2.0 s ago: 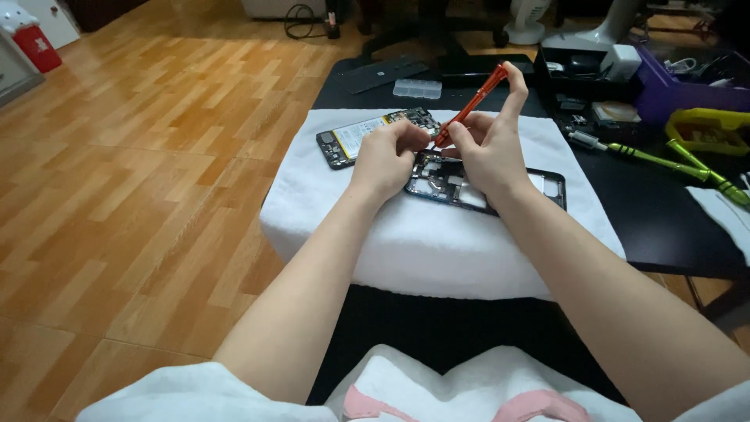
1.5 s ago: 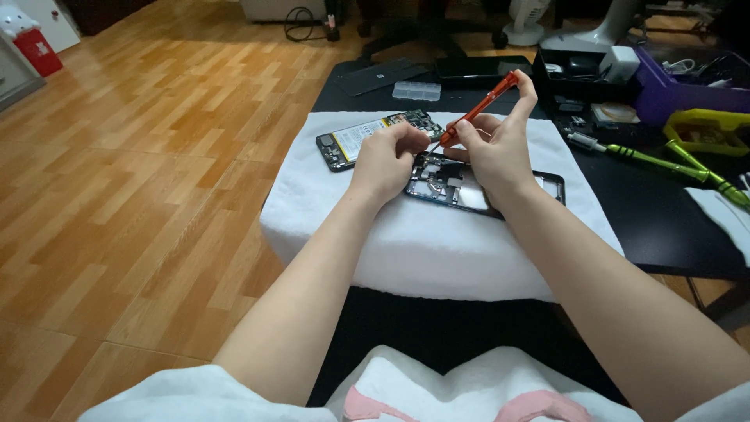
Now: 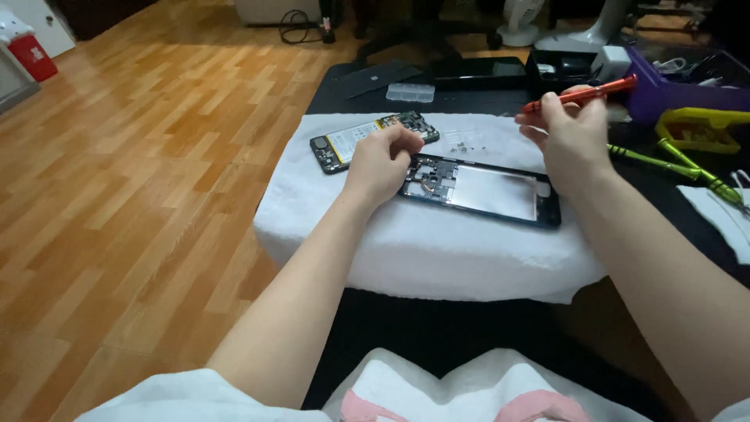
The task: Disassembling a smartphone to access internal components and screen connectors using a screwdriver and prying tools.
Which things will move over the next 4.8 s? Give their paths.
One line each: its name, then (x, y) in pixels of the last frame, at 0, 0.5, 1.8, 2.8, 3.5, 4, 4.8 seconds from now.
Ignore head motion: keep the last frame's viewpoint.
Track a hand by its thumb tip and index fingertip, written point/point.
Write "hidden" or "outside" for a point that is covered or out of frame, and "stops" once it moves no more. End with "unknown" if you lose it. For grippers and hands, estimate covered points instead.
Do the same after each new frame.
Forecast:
red precision screwdriver: (577, 96) (538, 90) (539, 95) (538, 97) (547, 94) (545, 93) (537, 96)
left hand: (398, 156)/(423, 147) (399, 156)/(422, 146) (224, 139)/(227, 109) (447, 146)/(459, 134) (445, 147)/(460, 137) (444, 146)/(458, 137) (478, 153)/(480, 141)
right hand: (550, 95)/(561, 98) (507, 100)/(523, 85) (511, 100)/(524, 94) (512, 105)/(523, 98) (521, 97)/(531, 97) (515, 99)/(526, 91) (510, 100)/(522, 95)

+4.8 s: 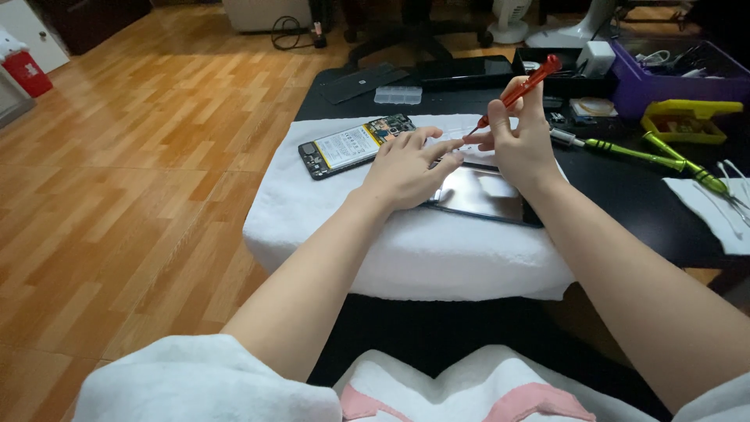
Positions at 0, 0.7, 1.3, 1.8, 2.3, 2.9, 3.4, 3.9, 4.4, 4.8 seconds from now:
red precision screwdriver: (516, 95) (519, 91) (462, 119) (452, 121) (420, 112) (405, 112) (404, 112) (405, 112) (396, 115) (405, 110)
left hand: (460, 153)/(464, 142) (377, 100)/(409, 90) (390, 173)/(405, 161) (392, 175)/(404, 165) (393, 176)/(402, 168) stops
right hand: (489, 99)/(502, 95) (492, 96)/(506, 93) (439, 118)/(440, 125) (427, 126)/(431, 129) (405, 131)/(410, 124) (389, 137)/(406, 65) (392, 139)/(401, 65) (401, 143)/(401, 65) (382, 141)/(389, 65) (400, 140)/(402, 61)

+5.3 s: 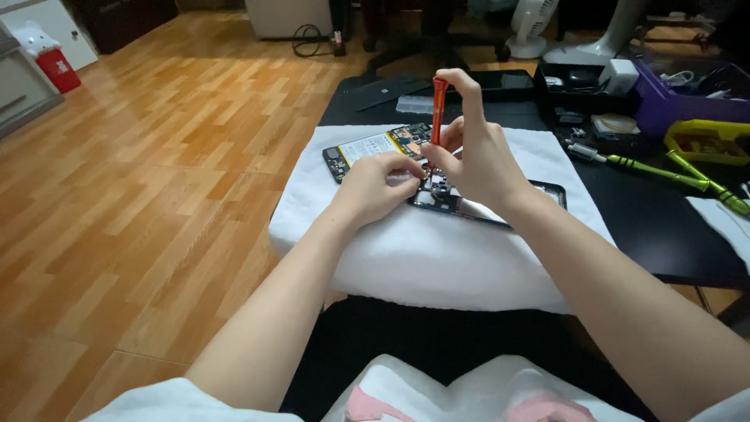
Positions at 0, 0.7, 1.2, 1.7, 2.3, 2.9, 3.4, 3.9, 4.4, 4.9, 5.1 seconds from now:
red precision screwdriver: (437, 121) (446, 118) (446, 119) (446, 120) (449, 120) (465, 124) (470, 123) (469, 122) (475, 124) (517, 115) (537, 104)
left hand: (415, 180)/(424, 179) (416, 180)/(423, 180) (415, 182)/(423, 180) (415, 181)/(424, 179) (415, 181)/(424, 180) (417, 183)/(425, 175) (417, 184)/(425, 175) (426, 186)/(427, 172) stops
right hand: (422, 151)/(441, 75) (435, 158)/(455, 72) (425, 158)/(455, 73) (420, 159)/(457, 76) (422, 155)/(462, 77) (443, 162)/(492, 79) (441, 157)/(495, 81) (441, 157)/(499, 80) (443, 150)/(507, 80) (486, 126)/(565, 72) (508, 116)/(580, 62)

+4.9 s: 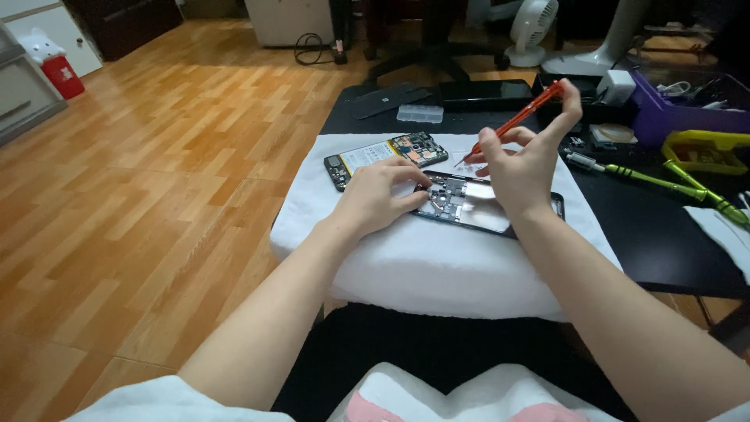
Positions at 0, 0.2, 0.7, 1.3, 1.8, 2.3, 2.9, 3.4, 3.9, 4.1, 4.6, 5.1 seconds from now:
red precision screwdriver: (513, 122) (533, 111) (524, 109) (527, 109) (530, 107) (536, 111) (541, 111) (529, 106) (495, 126) (468, 154) (462, 175) (513, 147)
left hand: (426, 195)/(429, 183) (430, 192)/(428, 190) (428, 185)/(428, 188) (425, 181)/(427, 185) (424, 182)/(427, 184) (424, 183)/(426, 187) (422, 182)/(424, 186) (423, 193)/(424, 191) (422, 192)/(421, 189) (432, 174)/(431, 178) (443, 177)/(442, 176) (450, 193)/(449, 176)
right hand: (483, 132)/(560, 80) (504, 123)/(573, 70) (500, 124)/(559, 71) (504, 125)/(565, 67) (505, 123)/(564, 68) (516, 126)/(576, 72) (522, 128)/(585, 74) (497, 113)/(588, 65) (474, 147)/(467, 142) (463, 164)/(455, 155) (451, 180)/(451, 171) (493, 160)/(501, 150)

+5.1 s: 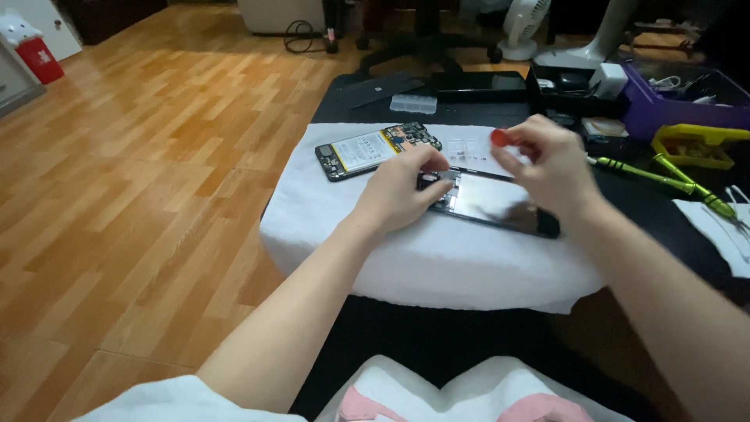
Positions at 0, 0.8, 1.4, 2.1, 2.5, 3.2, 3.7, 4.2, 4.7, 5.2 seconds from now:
red precision screwdriver: (511, 141) (619, 94) (511, 114) (483, 144) (474, 148) (474, 149) (477, 148) (456, 139) (437, 154) (574, 98)
small dark phone component: hidden hidden hidden hidden hidden hidden (420, 176) (418, 154) (417, 160) (539, 101)
left hand: (447, 186)/(447, 169) (453, 195)/(453, 179) (436, 226)/(443, 136) (449, 223)/(430, 120) (448, 219)/(431, 126) (411, 190)/(432, 148) (412, 182)/(439, 154) (411, 165)/(419, 133) (418, 162)/(415, 133) (412, 160)/(422, 146)
right hand: (490, 153)/(499, 144) (595, 120)/(606, 119) (504, 95)/(477, 121) (463, 140)/(460, 143) (449, 147)/(452, 156) (448, 150)/(448, 161) (455, 141)/(452, 150) (429, 157)/(436, 150) (427, 173)/(429, 168) (551, 107)/(555, 99)

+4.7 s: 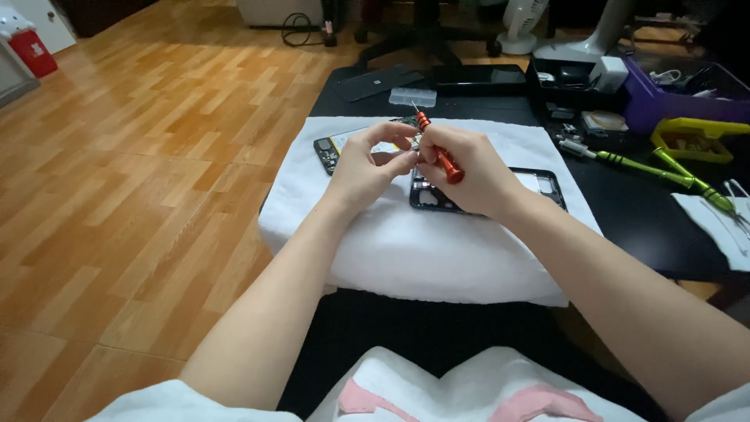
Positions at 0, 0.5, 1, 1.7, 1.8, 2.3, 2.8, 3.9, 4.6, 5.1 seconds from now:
red precision screwdriver: (437, 148) (575, 91) (588, 122) (587, 177) (587, 178) (606, 172) (615, 169) (604, 178) (575, 87) (525, 98)
black phone mid-frame with silver plate: (487, 191) (487, 191) (487, 191) (487, 190) (488, 186) (488, 175) (490, 170) (501, 163) (487, 85) (474, 111)
small dark phone component: (417, 154) (540, 94) (561, 134) hidden hidden hidden hidden hidden hidden hidden
left hand: (418, 156)/(416, 126) (413, 153)/(422, 139) (409, 163)/(425, 148) (450, 218)/(440, 122) (451, 217)/(438, 118) (449, 216)/(436, 112) (442, 208)/(427, 100) (423, 153)/(422, 172) (429, 86)/(433, 58) (386, 171)/(349, 116)
right hand: (427, 167)/(430, 162) (552, 100)/(556, 92) (571, 136)/(571, 123) (543, 224)/(570, 194) (541, 222)/(570, 191) (542, 222)/(587, 186) (545, 219)/(593, 186) (558, 192)/(587, 195) (548, 102)/(534, 91) (535, 114)/(497, 99)

